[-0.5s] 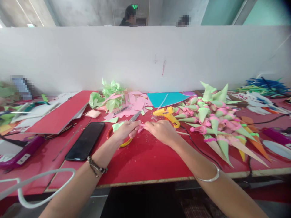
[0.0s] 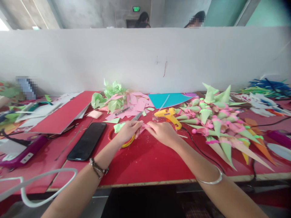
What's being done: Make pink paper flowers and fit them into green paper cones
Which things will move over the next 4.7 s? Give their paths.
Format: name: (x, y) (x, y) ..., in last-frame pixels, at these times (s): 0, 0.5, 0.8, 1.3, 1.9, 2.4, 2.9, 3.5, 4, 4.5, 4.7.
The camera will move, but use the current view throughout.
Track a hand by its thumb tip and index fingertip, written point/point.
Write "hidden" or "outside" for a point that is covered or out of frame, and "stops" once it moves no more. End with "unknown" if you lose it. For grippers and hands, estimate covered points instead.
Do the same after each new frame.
pink paper flower petals: (142, 128) (144, 124) (141, 123) (146, 131) (146, 137) (144, 134) (144, 133) stops
thin wooden stick: (165, 131) (165, 130) (162, 131) (157, 138) stops
left hand: (143, 121)/(140, 132) (143, 124)/(143, 122) (137, 118)/(136, 119) (141, 130)/(145, 130) (144, 137)/(145, 132) (141, 135)/(146, 132) (141, 139)/(142, 139) (142, 139)/(143, 139) (141, 136)/(141, 139) (138, 135)/(141, 136) (137, 134)/(139, 135)
right hand: (146, 127)/(149, 128) (146, 128)/(146, 122) (147, 127)/(146, 117) (152, 126)/(149, 124) (148, 137)/(146, 136) (146, 138)/(147, 133) (145, 139)/(144, 137) (145, 140)/(147, 139) (149, 138)/(144, 137) (149, 133)/(146, 135) (149, 131)/(148, 132)

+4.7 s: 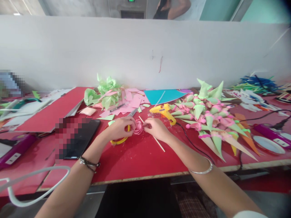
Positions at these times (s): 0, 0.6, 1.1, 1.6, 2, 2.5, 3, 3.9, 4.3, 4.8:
pink paper flower petals: (138, 128) (139, 128) (139, 126) (139, 127) (140, 127) (142, 123) (141, 123) (141, 122) (141, 124) (140, 128)
left hand: (132, 131)/(134, 131) (137, 124)/(137, 121) (134, 118)/(138, 119) (135, 120)/(140, 120) (135, 121)/(139, 122) (140, 124)/(140, 120) (136, 122)/(135, 118) (140, 132)/(132, 130) (134, 127)/(136, 128) (132, 127)/(135, 129)
right hand: (144, 128)/(143, 129) (145, 122)/(142, 124) (142, 120)/(141, 117) (141, 121)/(139, 117) (144, 121)/(140, 120) (146, 118)/(147, 119) (149, 115)/(146, 115) (149, 119)/(147, 118) (149, 122)/(148, 121) (150, 119)/(148, 119)

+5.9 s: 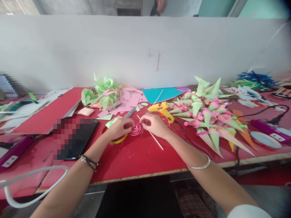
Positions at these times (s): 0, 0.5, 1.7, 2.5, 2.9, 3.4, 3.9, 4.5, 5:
pink paper flower petals: (137, 130) (137, 129) (139, 129) (141, 127) (140, 124) (137, 123) (136, 123) stops
yellow hot glue gun: (161, 110) (161, 110) (161, 110) (161, 110) (161, 110) (161, 108) (160, 108) (157, 115) (156, 115)
left hand: (131, 127)/(134, 127) (131, 128)/(134, 128) (136, 129)/(135, 129) (137, 128)/(138, 129) (132, 123)/(134, 123) (125, 122)/(128, 121) unknown
right hand: (144, 124)/(141, 125) (144, 126)/(142, 126) (145, 127)/(143, 126) (145, 125)/(144, 125) (153, 127)/(157, 129) (165, 115)/(167, 115) (157, 118)/(163, 116) (159, 123)/(164, 123) (160, 123)/(164, 123)

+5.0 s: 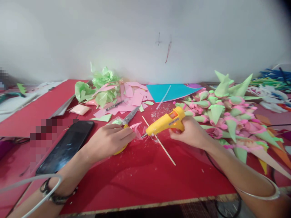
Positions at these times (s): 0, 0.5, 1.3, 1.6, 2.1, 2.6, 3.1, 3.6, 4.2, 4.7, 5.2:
yellow hot glue gun: (168, 122) (167, 121) (166, 119) (166, 120) (167, 119) (167, 120) (168, 119) (167, 120) (172, 114) (176, 111) (178, 115)
right hand: (171, 131)/(177, 132) (172, 130)/(176, 131) (172, 129)/(177, 130) (172, 128)/(176, 129) (173, 129)/(176, 130) (173, 130)/(176, 130) (173, 129)/(177, 130) (173, 130)/(176, 130) (172, 124)/(176, 122) (176, 120)/(178, 117) (187, 120)/(191, 99)

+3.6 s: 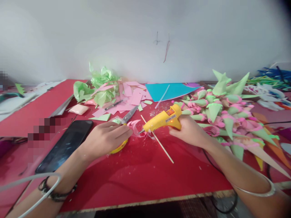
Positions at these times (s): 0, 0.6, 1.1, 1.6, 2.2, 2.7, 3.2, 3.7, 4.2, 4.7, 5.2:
pink paper flower petals: (137, 129) (138, 129) (139, 131) (139, 132) (137, 133) (139, 137) (139, 137) (140, 136) (142, 137) (144, 142) (144, 144)
yellow hot glue gun: (165, 119) (170, 113) (174, 110) (176, 113) stops
left hand: (126, 132)/(129, 133) (125, 132)/(128, 132) (128, 134)/(129, 135) (131, 132)/(130, 134) (130, 132)/(129, 134) (134, 137)/(133, 139) (134, 138)/(133, 139) (134, 137)/(133, 138) (134, 139)/(134, 140) (136, 142)/(136, 144) (137, 141)/(137, 143)
right hand: (171, 128)/(174, 129) (170, 123)/(174, 120) (174, 119)/(176, 116) (184, 119)/(189, 97) (149, 135)/(144, 128) (149, 130)/(144, 129) (147, 132)/(144, 131) (149, 136)/(144, 131) (152, 128)/(151, 130) (149, 135)/(149, 136) (149, 140)/(149, 141)

